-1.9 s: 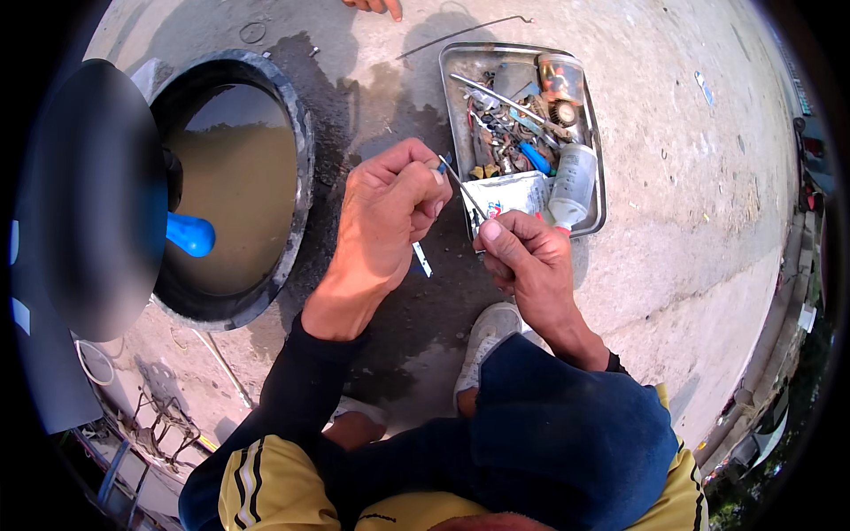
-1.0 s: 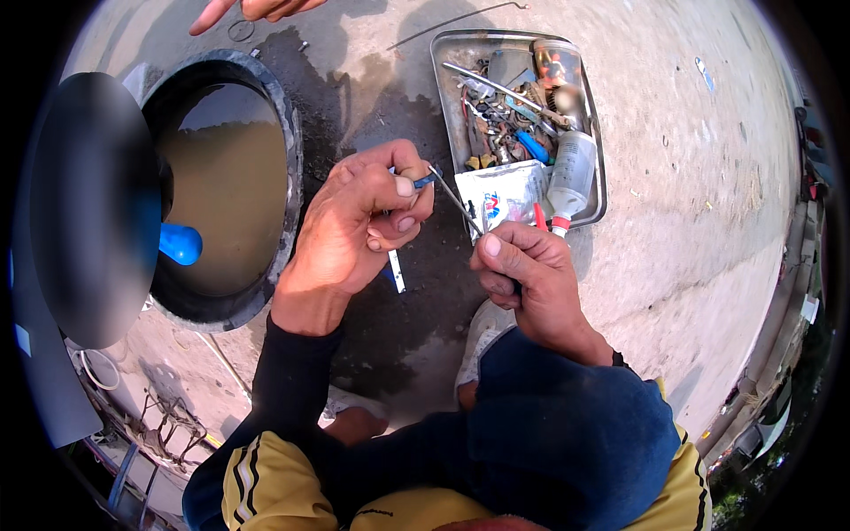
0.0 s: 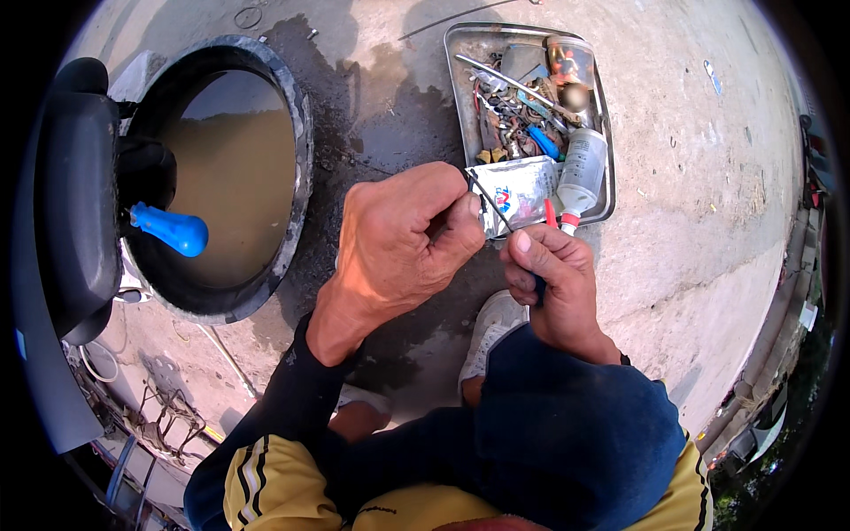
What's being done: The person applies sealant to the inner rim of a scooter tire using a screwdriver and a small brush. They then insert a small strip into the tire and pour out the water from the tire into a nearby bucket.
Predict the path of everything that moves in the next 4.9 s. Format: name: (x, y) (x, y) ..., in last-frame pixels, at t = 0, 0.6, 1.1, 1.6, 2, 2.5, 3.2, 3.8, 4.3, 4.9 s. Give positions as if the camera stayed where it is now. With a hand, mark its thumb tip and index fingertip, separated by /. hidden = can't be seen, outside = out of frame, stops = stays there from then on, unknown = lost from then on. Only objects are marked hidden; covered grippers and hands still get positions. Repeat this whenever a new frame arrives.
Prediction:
slim blue-handled plug insertion tool: (514, 234) (562, 227) (479, 226) (503, 212) (519, 214) (521, 215) (516, 219) (555, 227) (533, 233) (532, 233)
thin tire repair strip: hidden (419, 250) (436, 223) (461, 210) (461, 200) (468, 197) (460, 200) (518, 195) (492, 205) (483, 236)
left hand: (471, 193)/(442, 210) (443, 236)/(445, 237) (454, 193)/(463, 170) (447, 197)/(446, 157) (446, 207)/(447, 190) (442, 201)/(448, 187) (448, 204)/(458, 193) (389, 179)/(382, 164) (479, 211)/(476, 175) (468, 217)/(477, 208)
right hand: (517, 232)/(506, 255) (570, 207)/(554, 239) (456, 227)/(443, 224) (467, 224)/(473, 216) (479, 218)/(485, 203) (487, 215)/(494, 197) (486, 222)/(486, 210) (534, 204)/(527, 201) (506, 218)/(497, 208) (500, 242)/(484, 235)

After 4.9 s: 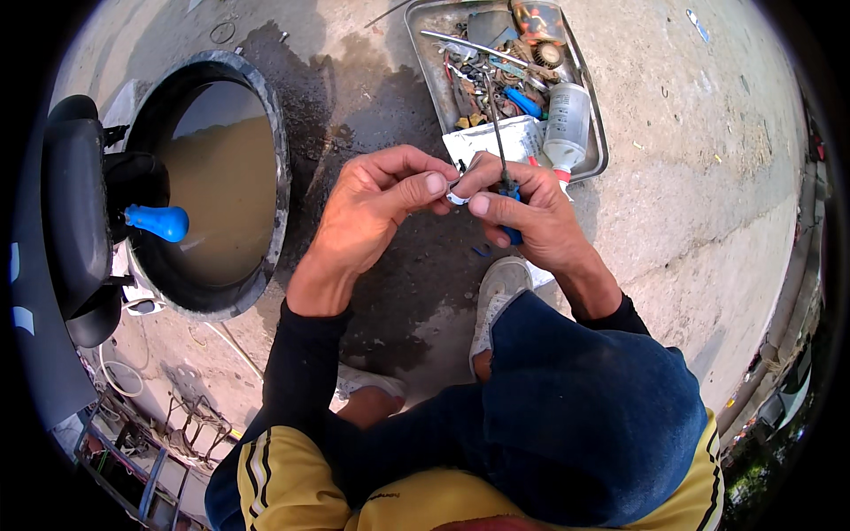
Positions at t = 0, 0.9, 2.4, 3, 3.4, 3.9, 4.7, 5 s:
slim blue-handled plug insertion tool: (507, 186) (502, 177) (479, 223) (491, 165) (475, 202) (456, 202) (453, 195) (452, 194)
thin tire repair strip: (457, 195) (431, 147) (416, 187) (455, 178) (414, 141) (406, 136) stops
left hand: (437, 177)/(448, 168) (422, 163)/(435, 171) (405, 148)/(401, 146) (456, 187)/(448, 181) (419, 149)/(415, 149) (398, 134)/(397, 134) stops
right hand: (475, 198)/(458, 194) (469, 175)/(458, 163) (460, 196)/(444, 209) (459, 157)/(453, 164) (464, 169)/(436, 183) (445, 198)/(424, 197) (440, 207)/(430, 186) (439, 209)/(429, 185)

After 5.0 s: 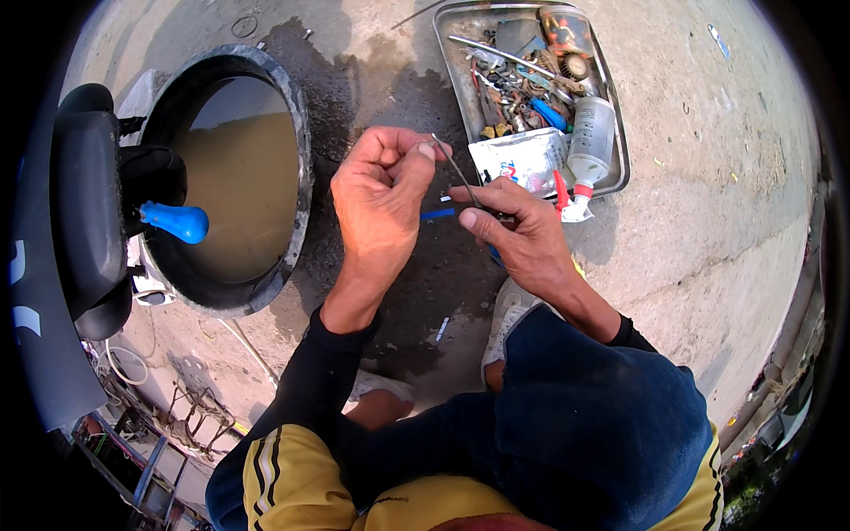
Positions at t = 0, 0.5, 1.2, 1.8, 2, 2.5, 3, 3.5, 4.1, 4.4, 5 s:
slim blue-handled plug insertion tool: (478, 206) (474, 208) (475, 238) (490, 228) (485, 223) (509, 211) (535, 198) (476, 171) (477, 244) (473, 248) (433, 253)
thin tire repair strip: (434, 141) (430, 142) (461, 164) (465, 157) (458, 156) (452, 165) (480, 157) (450, 148) (370, 204) (377, 228) hidden
white sealant can cap: (359, 249) (359, 249) (359, 249) (359, 249) (359, 249) (359, 249) (359, 249) (359, 249) (359, 249) (363, 250) (339, 274)
left hand: (425, 144)/(426, 145) (431, 143)/(428, 147) (456, 169)/(454, 165) (466, 173)/(451, 151) (462, 169)/(449, 153) (474, 183)/(463, 154) (452, 181)/(456, 171) (401, 155)/(400, 137) (342, 280)/(338, 228) (363, 272)/(361, 231) (346, 291)/(333, 254)
right hand: (465, 220)/(456, 195) (461, 226)/(455, 197) (476, 170)/(478, 160) (511, 147)/(503, 151) (517, 141)/(499, 142) (482, 148)/(454, 168) (554, 119)/(525, 151) (467, 176)/(452, 166) (480, 258)/(468, 226) (490, 262)/(475, 230) (403, 265)/(394, 254)

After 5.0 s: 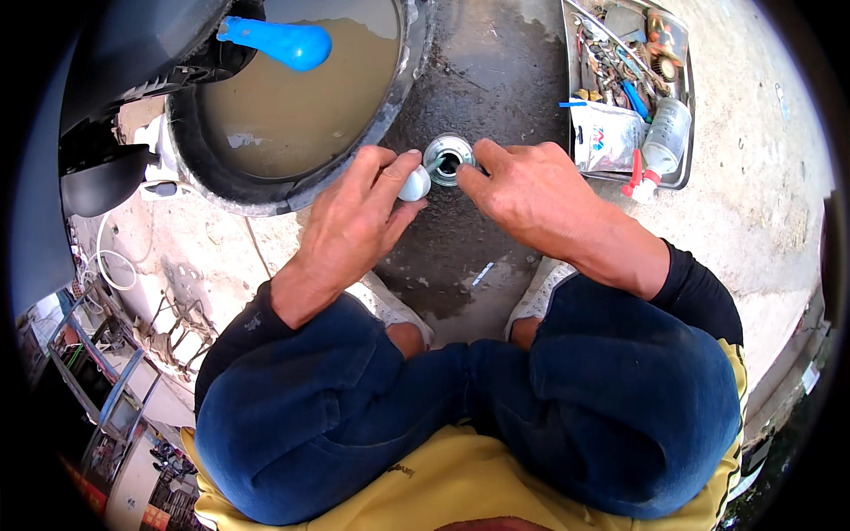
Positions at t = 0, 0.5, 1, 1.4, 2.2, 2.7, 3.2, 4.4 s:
slim blue-handled plug insertion tool: (530, 183) (494, 180) (524, 182) (527, 173) (531, 173) (534, 176) (529, 187) (541, 191)
right hand: (486, 190)/(482, 176) (496, 190)/(501, 170) (523, 189)/(531, 175) (530, 171)/(533, 172) (539, 168)/(534, 170) (540, 181)/(541, 170) (541, 202)/(536, 180) (551, 204)/(547, 184)

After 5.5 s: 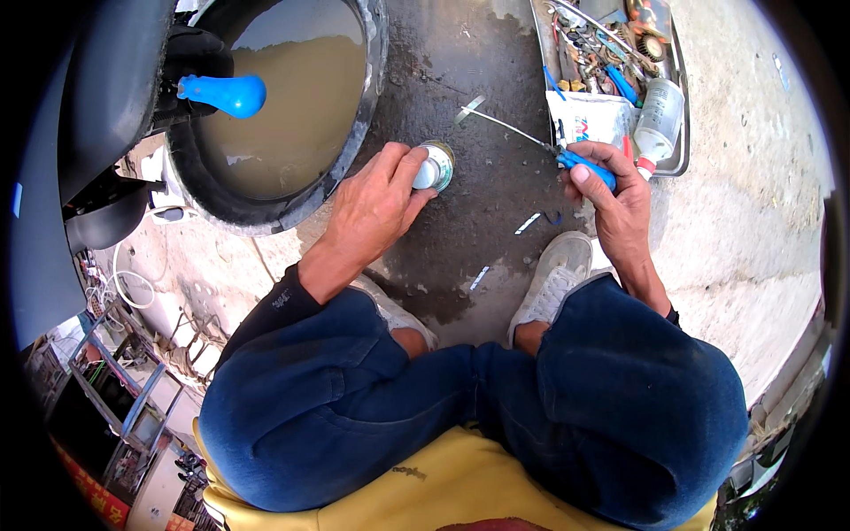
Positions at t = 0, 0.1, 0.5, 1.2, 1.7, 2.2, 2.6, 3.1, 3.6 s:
slim blue-handled plug insertion tool: (566, 158) (568, 148) (561, 122) (567, 107) (577, 56) (498, 40) (443, 35) (400, 67) (288, 90)
thin tire repair strip: (469, 109) (464, 99) (464, 48) (472, 4) (399, 13) (318, 36) (284, 63) (239, 108) (174, 105)
awl with bulbous blue handle: (223, 94) (223, 94) (223, 94) (227, 117) (251, 154) (266, 194) (275, 192) (445, 255) (391, 263)
left hand: (425, 195)/(424, 153) (429, 195)/(428, 153) (406, 190)/(387, 153) (190, 71)/(217, 83) (205, 95)/(239, 110) (203, 131)/(243, 149) (196, 136)/(241, 153) (448, 273)/(422, 276) (334, 228)/(323, 227)
right hand: (576, 170)/(570, 152) (589, 157)/(572, 151) (586, 116)/(553, 130) (605, 98)/(546, 113) (589, 52)/(540, 51) (512, 49)/(478, 31) (472, 55)/(442, 34) (426, 85)/(399, 59) (302, 99)/(305, 94)

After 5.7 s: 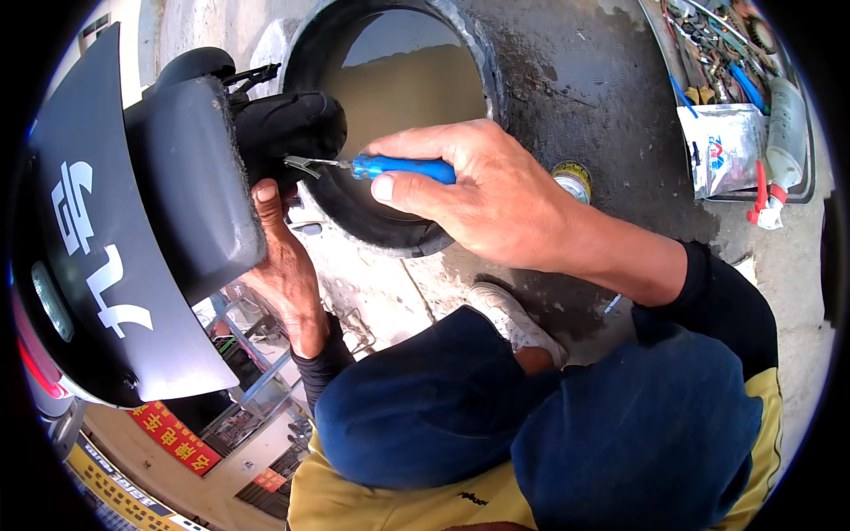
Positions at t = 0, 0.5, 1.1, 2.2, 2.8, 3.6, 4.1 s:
slim blue-handled plug insertion tool: (372, 166) (351, 164) (360, 155) (351, 161) (394, 175) (387, 184) (431, 188)
thin tire repair strip: (300, 165) (312, 167) (328, 162) (320, 158) (312, 158) stops
left hand: (260, 174)/(225, 166) (276, 182)/(241, 175) (292, 176)/(246, 167) (286, 179)/(248, 172) (286, 166)/(246, 168) (280, 168)/(241, 167) (279, 167)/(253, 168)
right hand: (389, 185)/(385, 166) (356, 180)/(358, 156) (361, 169)/(368, 161) (361, 177)/(375, 161) (416, 193)/(415, 172) (413, 211)/(424, 201) (455, 222)/(456, 205)

